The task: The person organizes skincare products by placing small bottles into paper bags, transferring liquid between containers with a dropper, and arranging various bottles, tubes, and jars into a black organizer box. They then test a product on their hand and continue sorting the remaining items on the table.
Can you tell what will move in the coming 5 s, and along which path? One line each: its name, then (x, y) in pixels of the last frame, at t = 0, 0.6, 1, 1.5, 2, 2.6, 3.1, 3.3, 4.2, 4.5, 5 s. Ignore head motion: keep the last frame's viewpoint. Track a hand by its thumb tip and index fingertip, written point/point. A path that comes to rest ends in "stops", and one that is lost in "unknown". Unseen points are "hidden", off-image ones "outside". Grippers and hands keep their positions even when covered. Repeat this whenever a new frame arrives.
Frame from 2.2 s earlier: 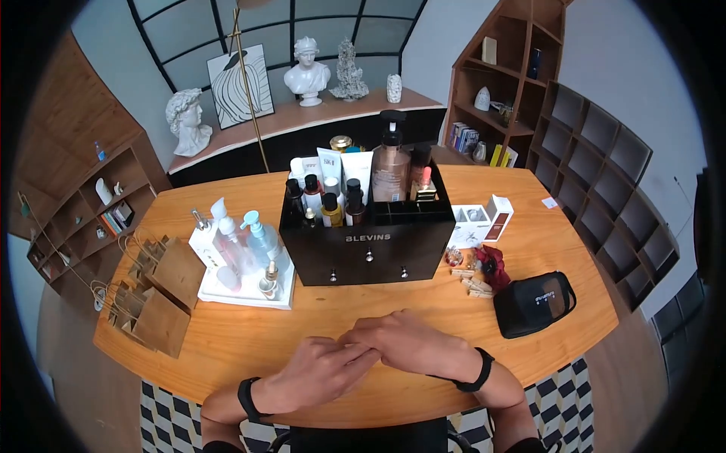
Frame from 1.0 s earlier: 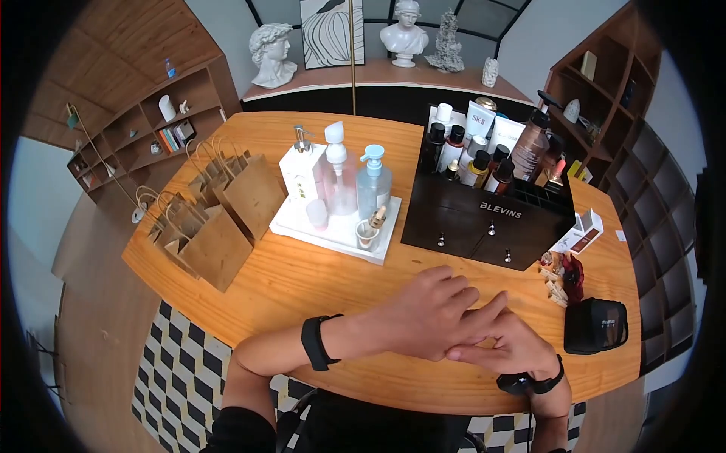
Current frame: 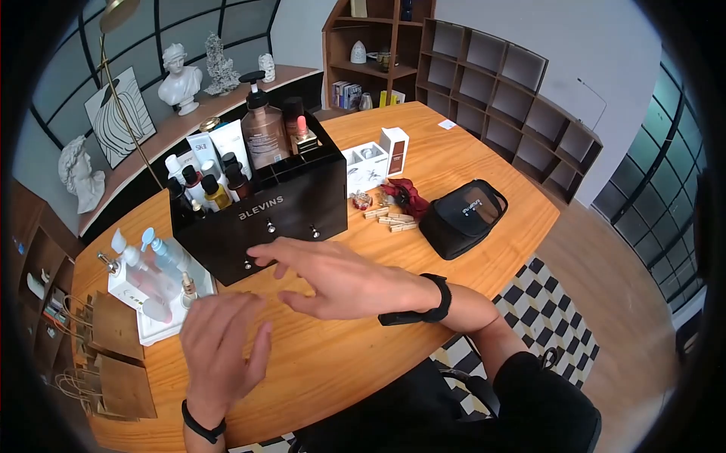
tiny black bottle with gold cap: (197, 210) (197, 210) (197, 210) (197, 210) (197, 210) (189, 236) (183, 263) (223, 294) (229, 293) stops
left hand: (273, 334)/(264, 294) (315, 363)/(310, 337) (321, 343)/(307, 323) (289, 336)/(267, 335) (329, 380)/(298, 375) (324, 381)/(307, 367) (320, 380)/(310, 364) (317, 383)/(313, 365) (317, 382)/(319, 355) (319, 377)/(318, 356) (323, 374)/(318, 356)
right hand: (286, 306)/(258, 263) (278, 338)/(237, 323) (272, 325)/(232, 312) (274, 266)/(260, 244) (229, 217)/(222, 196) (203, 206)/(198, 204) (184, 267)/(176, 257) (221, 288)/(215, 283) (200, 251)/(190, 248) (207, 192)/(204, 168) (210, 193)/(203, 178)

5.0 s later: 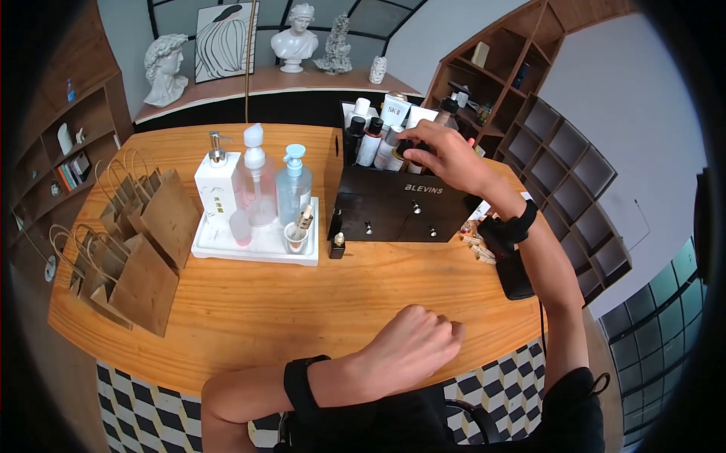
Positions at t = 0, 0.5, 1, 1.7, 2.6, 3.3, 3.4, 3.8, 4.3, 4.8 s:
small yellow bottle with black cap: (398, 156) (397, 185) (360, 243) stops
small dark bottle with white label: (416, 162) (428, 198) (382, 251) (386, 241) stops
small white bottle with silver cap: (387, 148) (387, 148) (387, 148) (387, 148) (387, 148) (387, 148) (387, 148) (396, 152) (419, 140) (434, 247)
dark red bottle with black cap: (414, 144) (414, 144) (414, 144) (414, 144) (414, 144) (416, 153) (416, 154) (417, 160) (435, 155) (446, 256)
right hand: (405, 153)/(399, 137) (424, 179)/(415, 152) (372, 239)/(364, 225) (390, 233)/(387, 221) (394, 233)/(386, 218) (403, 146)/(401, 124) (399, 146)/(397, 124) (401, 144)/(404, 127) (423, 140)/(425, 116) (430, 250)/(426, 234)

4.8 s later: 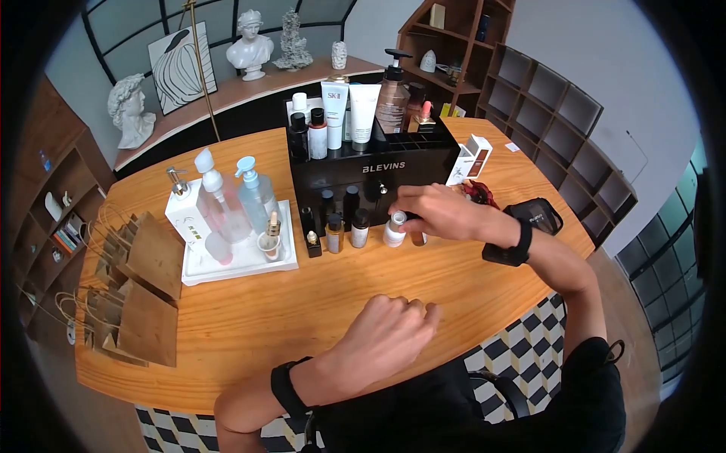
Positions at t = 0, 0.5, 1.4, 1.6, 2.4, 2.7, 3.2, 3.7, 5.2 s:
dark red bottle with black cap: (419, 233) (404, 227) (404, 216) stops
small black bottle: (298, 136) (298, 136) (298, 136) (298, 136) (301, 137) (311, 98) (325, 256) (318, 255) (317, 255)
red bottle with white label and black cap: (318, 135) (318, 135) (318, 135) (318, 135) (321, 140) (335, 121) (345, 260) (344, 254) (337, 253)
right hand: (404, 230)/(397, 213) (397, 220)/(389, 201) (362, 131)/(355, 117) (318, 126)/(309, 104) (297, 135)/(303, 114) (320, 101)/(324, 78) (331, 257)/(323, 239) (331, 251)/(320, 231) (314, 113)/(308, 98)

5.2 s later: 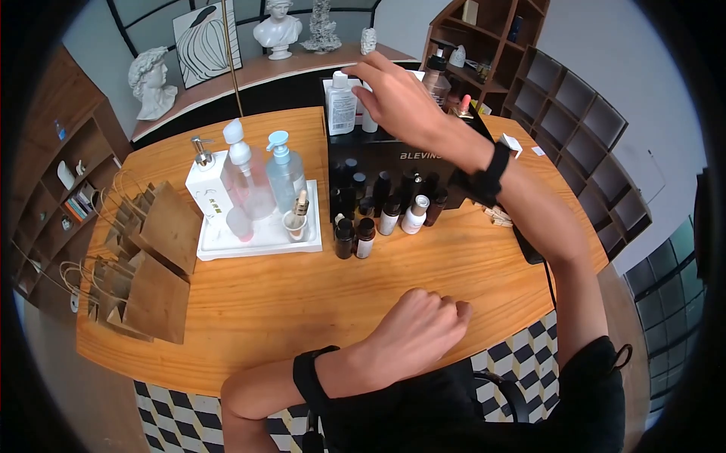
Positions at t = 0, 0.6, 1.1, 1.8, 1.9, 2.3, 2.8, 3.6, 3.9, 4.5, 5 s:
flat white bottle with white cap: (341, 106) (379, 112) (393, 232) stops
wide white tube: (411, 104) (411, 104) (411, 104) (411, 104) (411, 104) (415, 108) (450, 214) (423, 222) stops
white SK-II tube: (369, 117) (369, 117) (369, 117) (369, 117) (369, 117) (369, 117) (369, 117) (369, 117) (382, 95) (478, 197) (442, 219)
left hand: (440, 327)/(447, 309) (446, 328)/(448, 310) (448, 332)/(445, 313) (449, 333)/(447, 310) (450, 331)/(448, 308) (451, 332)/(449, 312) (454, 334)/(445, 318) (445, 332)/(444, 314) (450, 335)/(445, 314) (453, 330)/(445, 314) (450, 328)/(444, 312)
right hand: (358, 92)/(351, 76) (398, 92)/(393, 71) (394, 223)/(390, 207) (389, 75)/(391, 55) (391, 71)/(392, 51) (416, 86)/(415, 73) (448, 194)/(446, 183) (399, 71)/(404, 63) (378, 76)/(383, 77) (482, 177)/(482, 177) (457, 193)/(456, 190)

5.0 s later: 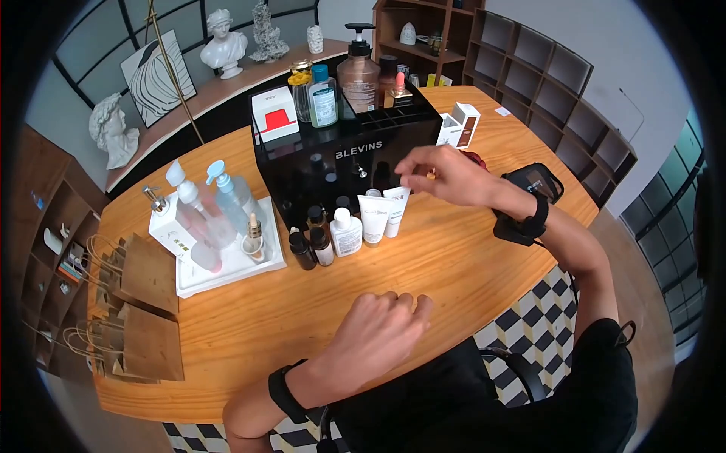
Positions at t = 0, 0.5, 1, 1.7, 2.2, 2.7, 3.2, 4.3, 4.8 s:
pink lipstick in gold case: (400, 89) (401, 89) (416, 70) (417, 195) (415, 189) stops
brown bottle with dark cap: (387, 79) (387, 79) (387, 79) (387, 79) (387, 79) (388, 81) (457, 58) (432, 200) (432, 200)
right hand: (404, 180)/(404, 176) (396, 82)/(401, 73) (420, 56)/(433, 35) (418, 184)/(423, 169) (436, 102)/(438, 101) (382, 72)/(385, 48) (462, 46)/(473, 16) (444, 144)/(441, 122) (324, 82)/(318, 60)

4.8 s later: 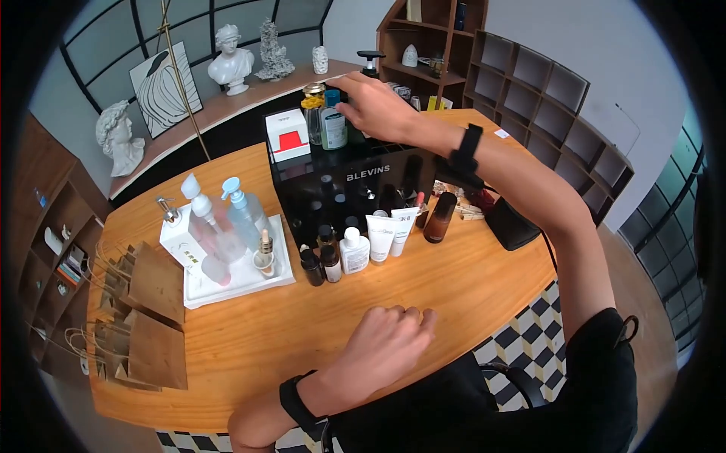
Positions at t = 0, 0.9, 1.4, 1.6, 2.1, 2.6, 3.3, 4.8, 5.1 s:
clear bottle with teal cap: (334, 122) (326, 298) (319, 288) stops
glass perfume bottle with gold cap and yellow flower: (313, 112) (313, 112) (313, 112) (313, 112) (318, 120) (354, 144) (353, 277) stops
white and red box: (288, 135) (288, 135) (288, 135) (288, 135) (288, 135) (288, 135) (288, 135) (293, 141) (299, 147)
right hand: (337, 107)/(332, 85) (321, 291)/(314, 275) (310, 285)/(310, 269) (300, 181)/(306, 169) (308, 105)/(304, 89) (345, 120)/(339, 96) (360, 277)/(345, 256) (304, 146)/(288, 114) (306, 157)/(286, 112)

